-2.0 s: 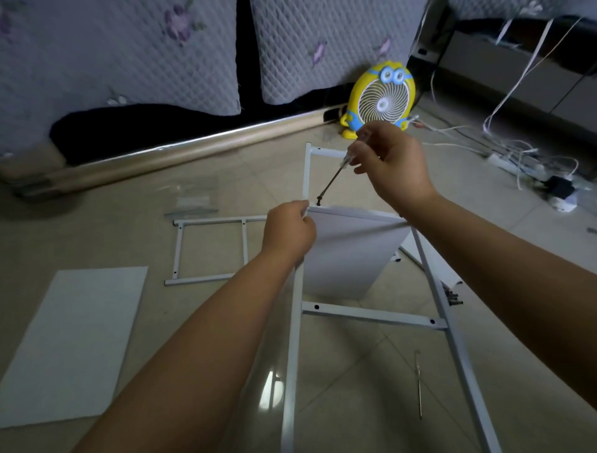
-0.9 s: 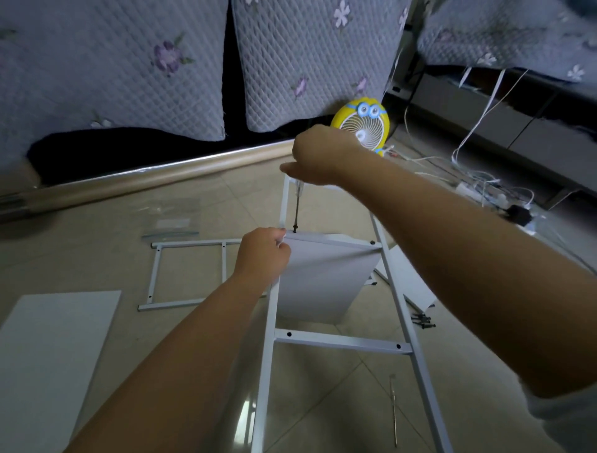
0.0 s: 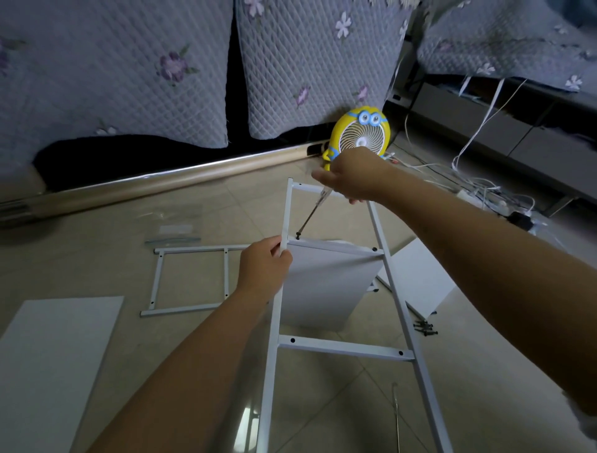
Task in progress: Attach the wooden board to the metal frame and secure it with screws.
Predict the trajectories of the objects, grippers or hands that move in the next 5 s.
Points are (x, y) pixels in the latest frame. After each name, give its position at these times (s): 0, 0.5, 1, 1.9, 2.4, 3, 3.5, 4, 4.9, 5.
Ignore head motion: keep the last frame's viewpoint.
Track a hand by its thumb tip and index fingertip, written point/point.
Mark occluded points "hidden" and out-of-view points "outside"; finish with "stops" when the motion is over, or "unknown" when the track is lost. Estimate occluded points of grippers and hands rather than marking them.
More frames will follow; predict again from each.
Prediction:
clear-handled screwdriver: (317, 205) (310, 204) (306, 206) (306, 206) (311, 206) (307, 208) (311, 208) (304, 208) (303, 210) (310, 209)
left hand: (284, 246)/(285, 257) (285, 246)/(288, 258) (282, 250)/(281, 262) (281, 241)/(280, 238) (287, 267)/(288, 240) (285, 287)/(293, 252) (276, 293)/(278, 265) (284, 276)/(286, 240) (290, 274)/(287, 239) (290, 274)/(287, 240)
right hand: (313, 169)/(344, 194) (295, 173)/(316, 181) (305, 170)/(320, 182) (298, 177)/(314, 177) (316, 182)/(317, 184) (309, 173)/(322, 190) (307, 184)/(317, 192) (301, 183)/(316, 191) (303, 191)/(316, 200) (321, 183)/(325, 197)

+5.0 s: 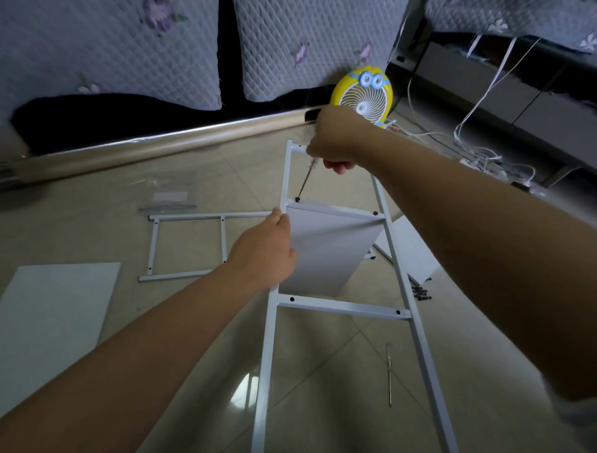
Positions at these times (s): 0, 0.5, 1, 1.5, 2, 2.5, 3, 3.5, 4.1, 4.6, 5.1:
clear-handled screwdriver: (311, 169) (307, 172) (319, 172) (308, 172) (318, 172) (307, 173) (313, 175) (308, 176) (364, 140) (412, 236) (412, 219)
white ladder-like metal frame: (343, 307) (343, 306) (342, 305) (343, 306) (341, 306) (343, 307) (343, 309) (342, 308) (337, 307) (336, 305) (347, 279)
black screw: (298, 200) (297, 199) (297, 199) (297, 199) (298, 200) (298, 201) (297, 202) (297, 200) (296, 202) (300, 200) (309, 191)
left hand: (290, 236)/(286, 203) (290, 236)/(287, 201) (289, 237)/(285, 202) (289, 237)/(287, 201) (289, 236)/(287, 201) (290, 238)/(287, 202) (291, 239)/(287, 203) (291, 236)/(289, 201) (285, 241)/(283, 209) (282, 267)/(280, 210) (280, 266)/(290, 265)
right hand: (323, 142)/(327, 156) (318, 152)/(315, 159) (333, 143)/(342, 155) (309, 154)/(312, 162) (330, 143)/(335, 152) (311, 151)/(321, 166) (323, 145)/(324, 160) (313, 156)/(319, 175) (378, 132)/(364, 134) (389, 256)/(402, 223) (399, 229)/(409, 204)

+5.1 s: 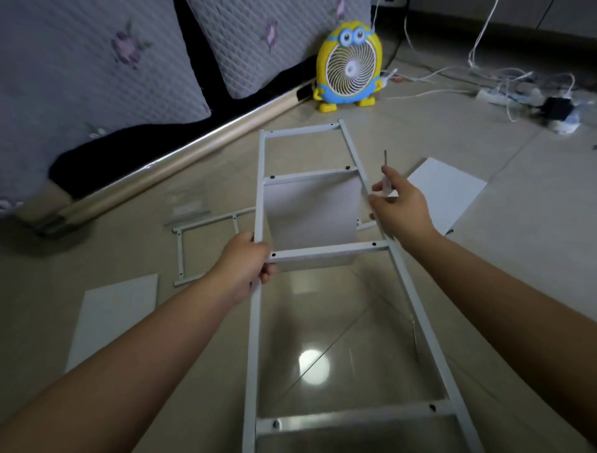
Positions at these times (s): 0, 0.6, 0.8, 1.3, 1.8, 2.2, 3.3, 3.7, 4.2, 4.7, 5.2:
clear-handled screwdriver: (386, 177) (386, 165) (387, 135) (432, 102) (494, 56) (457, 188) (334, 198) (319, 195) (337, 218) (338, 222) (352, 309)
white ladder-like metal frame: (328, 250) (318, 180) (326, 168) (326, 159) (365, 146) (335, 191) (318, 280) (341, 280) (355, 303) (361, 328) (314, 375)
white wooden board: (312, 219) (308, 215) (309, 238) (310, 245) (319, 237) (238, 156) (254, 208) (260, 203) (260, 231) (261, 242) (257, 253)
left hand: (263, 252)/(267, 249) (247, 191)/(272, 198) (233, 141)/(259, 159) (238, 130)/(254, 131) (306, 131)/(306, 113) (334, 161)/(331, 149) (272, 281)/(273, 293) (237, 247)/(235, 238) (209, 232)/(178, 219) (201, 239)/(196, 234) (217, 229)/(221, 219)
right hand: (372, 191)/(382, 163) (363, 192)/(367, 170) (362, 157)/(374, 145) (411, 136)/(394, 95) (494, 56)/(475, 52) (455, 204)/(439, 193) (331, 206)/(341, 201) (314, 208)/(324, 201) (323, 224)/(331, 223) (333, 222)/(342, 230) (334, 289)/(330, 299)

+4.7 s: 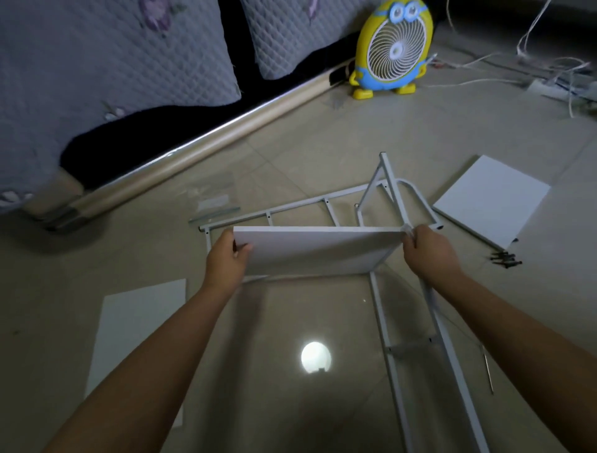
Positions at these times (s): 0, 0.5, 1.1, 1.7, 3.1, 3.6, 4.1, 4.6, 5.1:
clear-handled screwdriver: (409, 231) (426, 333) (474, 290) hidden (435, 256) (534, 90) outside outside outside
white ladder-like metal frame: (412, 344) (360, 398) (353, 413) (374, 423) stops
white wooden board: (317, 250) (321, 262) (363, 285) (339, 288) (386, 308) (397, 299) stops
white ladder-like metal frame: (330, 215) (330, 215) (330, 215) (320, 227) (269, 167) (412, 74) (556, 176) (546, 271) (434, 370)
left hand: (248, 244)/(240, 237) (301, 246)/(296, 230) (342, 287)/(327, 255) (230, 290)/(233, 279) (192, 270)/(179, 279) (264, 207)/(236, 238) (313, 141)/(281, 159) (390, 96)/(410, 82) (369, 100)/(395, 167)
right hand: (405, 230)/(413, 239) (400, 307)/(399, 320) (448, 283)/(417, 265) (280, 247)/(313, 266) (330, 251)/(364, 267) (420, 119)/(443, 59) (522, 130)/(535, 143) outside outside

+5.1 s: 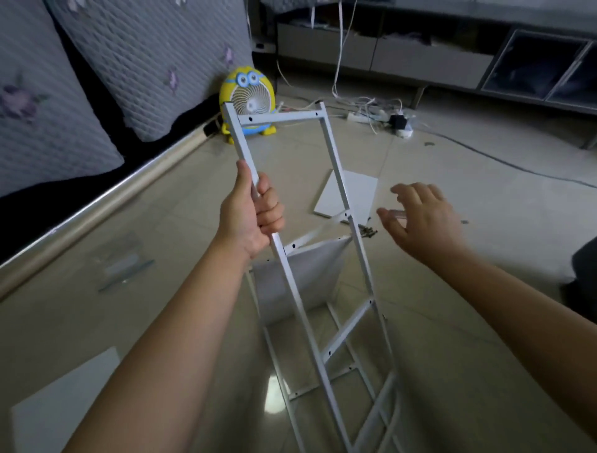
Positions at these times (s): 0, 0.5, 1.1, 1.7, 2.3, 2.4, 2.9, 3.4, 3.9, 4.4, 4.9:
clear-handled screwdriver: (420, 217) (394, 314) (410, 315) (393, 264) (398, 294) (391, 284) (349, 242) (327, 253) (336, 262) (376, 245) (392, 282)
white ladder-like metal frame: (340, 313) (384, 438) outside (367, 411) (382, 439) (384, 424) (391, 413) (352, 414) (351, 410) (380, 429) (370, 406)
left hand: (238, 158)/(262, 189) (244, 278)/(271, 299) (252, 257)/(260, 269) (231, 236)/(230, 241) (264, 260)/(257, 263) (264, 251)/(254, 254) (249, 259)/(244, 251) (220, 301)/(217, 287) (223, 306)/(223, 291) (255, 262)/(262, 270) (265, 261)/(271, 282)
right hand: (379, 202)/(394, 188) (369, 268)/(370, 292) (374, 260)/(375, 284) (361, 219)/(355, 240) (360, 250)/(356, 266) (357, 243)/(354, 257) (332, 240)/(337, 258) (309, 255)/(317, 271) (317, 263)/(323, 280) (356, 239)/(356, 259) (359, 233)/(356, 248)

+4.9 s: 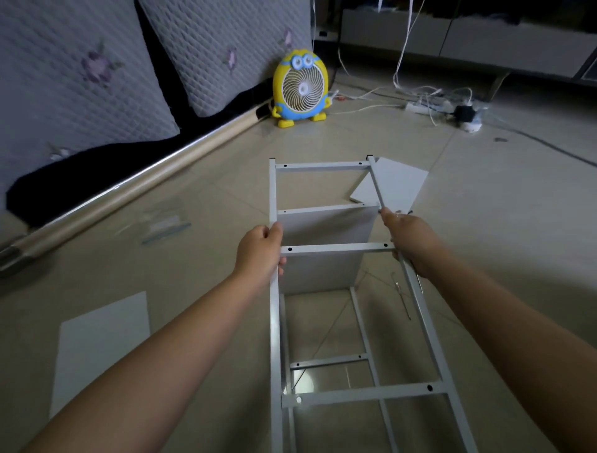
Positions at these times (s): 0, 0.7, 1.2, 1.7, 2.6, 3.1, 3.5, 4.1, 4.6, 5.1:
clear-handled screwdriver: (414, 266) (412, 271) (420, 263) (420, 268) hidden hidden (413, 268) (379, 241) (379, 240) hidden
white ladder-like metal frame: (328, 361) (328, 361) (328, 361) (328, 361) (328, 361) (328, 361) (328, 361) (325, 316) (326, 298) (350, 282)
white wooden board: (324, 245) (324, 245) (324, 245) (326, 253) (334, 250) (334, 246) (319, 246) (293, 232) (305, 220) (320, 216)
white ladder-like metal frame: (364, 393) (351, 311) (352, 307) (348, 309) (335, 318) (334, 315) (326, 305) (315, 273) (305, 259) (318, 266)
left hand: (276, 221)/(277, 241) (268, 191)/(268, 209) (280, 199)/(280, 202) (328, 207)/(322, 208) (321, 213)/(320, 204) (329, 208)/(327, 202) (325, 200)/(313, 198) (296, 177)/(293, 173) (310, 168)/(304, 168) (326, 177)/(310, 183)
right hand: (382, 207)/(378, 226) (383, 217)/(375, 235) (388, 220)/(385, 242) (389, 224)/(387, 243) (417, 300)/(416, 305) (405, 301)/(406, 310) (371, 222)/(367, 235) (342, 194)/(336, 216) (350, 190)/(345, 212) (416, 276)/(415, 278)

